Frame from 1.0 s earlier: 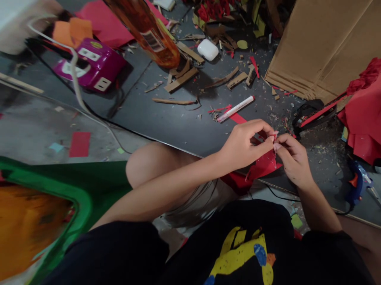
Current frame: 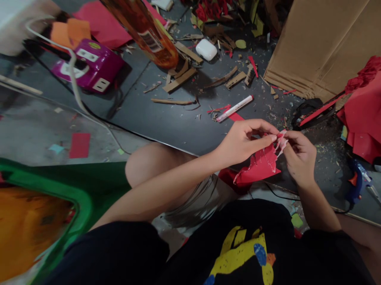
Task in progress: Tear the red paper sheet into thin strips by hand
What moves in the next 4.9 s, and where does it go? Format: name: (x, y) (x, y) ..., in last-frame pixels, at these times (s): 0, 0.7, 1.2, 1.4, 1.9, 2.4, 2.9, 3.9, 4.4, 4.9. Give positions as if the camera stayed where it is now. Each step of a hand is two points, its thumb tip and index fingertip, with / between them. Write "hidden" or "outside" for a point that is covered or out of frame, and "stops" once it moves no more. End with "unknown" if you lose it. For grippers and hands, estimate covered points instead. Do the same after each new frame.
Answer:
ragged red paper sheet: (262, 165) (256, 174) (256, 174) (261, 167) (263, 163) (265, 157) (264, 154) (264, 157) (281, 139) (270, 129)
left hand: (276, 138)/(279, 137) (277, 143)/(278, 141) (277, 144)/(276, 140) (277, 142)/(277, 140) (278, 138)/(277, 135) (281, 142)/(276, 139) (279, 140)/(277, 139) (279, 145)/(281, 145) (285, 154)/(278, 149) (273, 145)/(273, 147)
right hand: (278, 139)/(277, 138) (281, 142)/(276, 141) (287, 137)/(281, 137) (285, 136)/(282, 133) (281, 142)/(278, 138) (278, 141)/(280, 143) (281, 143)/(278, 143) (276, 147)/(275, 145) (277, 148)/(275, 146) (275, 147)/(266, 143)

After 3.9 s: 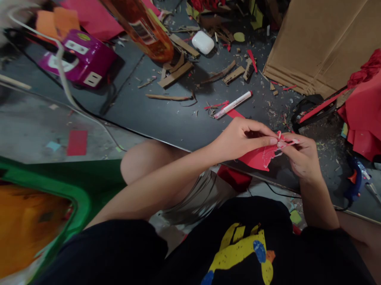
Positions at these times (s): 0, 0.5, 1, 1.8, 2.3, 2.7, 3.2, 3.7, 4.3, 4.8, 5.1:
ragged red paper sheet: (263, 154) (281, 136) (270, 126) (271, 136) (271, 136) (270, 125) (284, 127) (276, 129) (278, 122) (279, 124) (278, 127)
left hand: (278, 142)/(280, 142) (284, 152)/(277, 146) (272, 142)/(272, 145) (274, 142)/(271, 144) (271, 144)/(272, 144) (270, 146)/(267, 145) (274, 141)/(261, 139) (276, 130)/(260, 134) (275, 143)/(270, 143) (275, 139)/(267, 140) (278, 137)/(263, 137)
right hand: (275, 144)/(274, 142) (276, 145)/(274, 144) (274, 145)/(265, 140) (276, 140)/(272, 142) (277, 140)/(274, 142) (281, 136)/(281, 138) (289, 134)/(288, 137) (283, 139)/(282, 137) (276, 140)/(276, 138) (277, 139)/(273, 140) (280, 138)/(276, 139)

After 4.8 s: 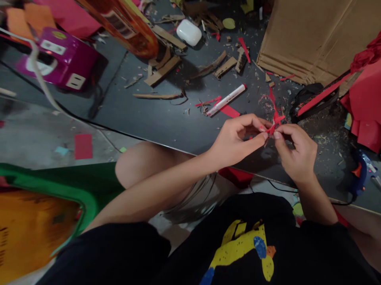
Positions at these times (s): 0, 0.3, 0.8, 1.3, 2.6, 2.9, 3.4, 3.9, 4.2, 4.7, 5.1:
ragged red paper sheet: (276, 118) (274, 122) (276, 121) (279, 123) (274, 112) (277, 109) (275, 111) (268, 102) (270, 93) (294, 101) (297, 111)
left hand: (271, 135)/(263, 136) (274, 132)/(258, 133) (268, 128)/(255, 130) (266, 128)/(254, 130) (274, 136)/(273, 123) (273, 136)/(277, 124) (273, 132)/(277, 122) (268, 117)/(267, 110) (259, 110)/(259, 104) (277, 146)/(276, 137) (272, 137)/(269, 138)
right hand: (275, 135)/(270, 136) (277, 133)/(273, 135) (284, 132)/(280, 133) (293, 129)/(291, 132) (286, 133)/(278, 135) (275, 135)/(276, 129) (279, 134)/(276, 134) (288, 141)/(287, 141) (271, 144)/(264, 143) (282, 136)/(276, 135) (276, 139)/(277, 141)

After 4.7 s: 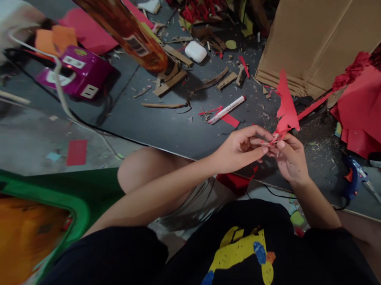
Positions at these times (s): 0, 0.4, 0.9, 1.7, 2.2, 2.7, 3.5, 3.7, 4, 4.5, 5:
ragged red paper sheet: (286, 112) (289, 121) (290, 120) (274, 133) (274, 128) (281, 128) (275, 124) (278, 123) (280, 123) (282, 122) (276, 128)
left hand: (273, 152)/(271, 143) (268, 143)/(266, 145) (214, 86)/(221, 111) (263, 142)/(266, 144) (247, 124)/(259, 124) (263, 141)/(263, 141) (258, 140)/(260, 143) (260, 141)/(261, 142) (262, 143)/(262, 143) (264, 143)/(265, 143) (261, 140)/(264, 138)
right hand: (277, 142)/(272, 142) (272, 146)/(273, 147) (273, 144)/(276, 146) (262, 148)/(262, 151) (262, 147)/(263, 150) (264, 146)/(265, 152) (264, 146)/(263, 153) (265, 144)/(264, 148) (266, 143)/(266, 147) (267, 143)/(266, 148) (268, 146)/(266, 145)

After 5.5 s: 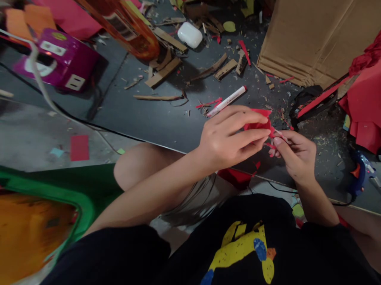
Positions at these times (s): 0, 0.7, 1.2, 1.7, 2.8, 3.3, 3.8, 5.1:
ragged red paper sheet: (263, 123) (265, 128) (264, 127) (267, 124) (272, 125) (273, 124) (273, 126) (272, 122)

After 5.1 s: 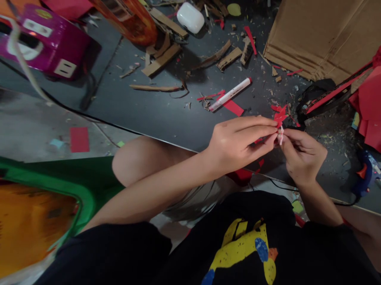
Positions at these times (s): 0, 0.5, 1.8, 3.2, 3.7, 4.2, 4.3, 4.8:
ragged red paper sheet: (280, 118) (277, 114) (276, 117) (275, 119) (271, 116) (263, 130) (261, 131) (269, 116)
left hand: (276, 135)/(277, 135) (273, 133)/(271, 131) (270, 129)/(272, 133) (270, 129)/(272, 136) (259, 120)/(258, 138) (276, 132)/(272, 117) (277, 134)/(272, 120) (274, 129)/(271, 126)
right hand: (277, 136)/(274, 132) (274, 140)/(263, 131) (276, 138)/(270, 131) (278, 134)/(271, 132) (283, 135)/(276, 133) (284, 138)/(276, 136) (296, 134)/(277, 138) (275, 139)/(266, 136)

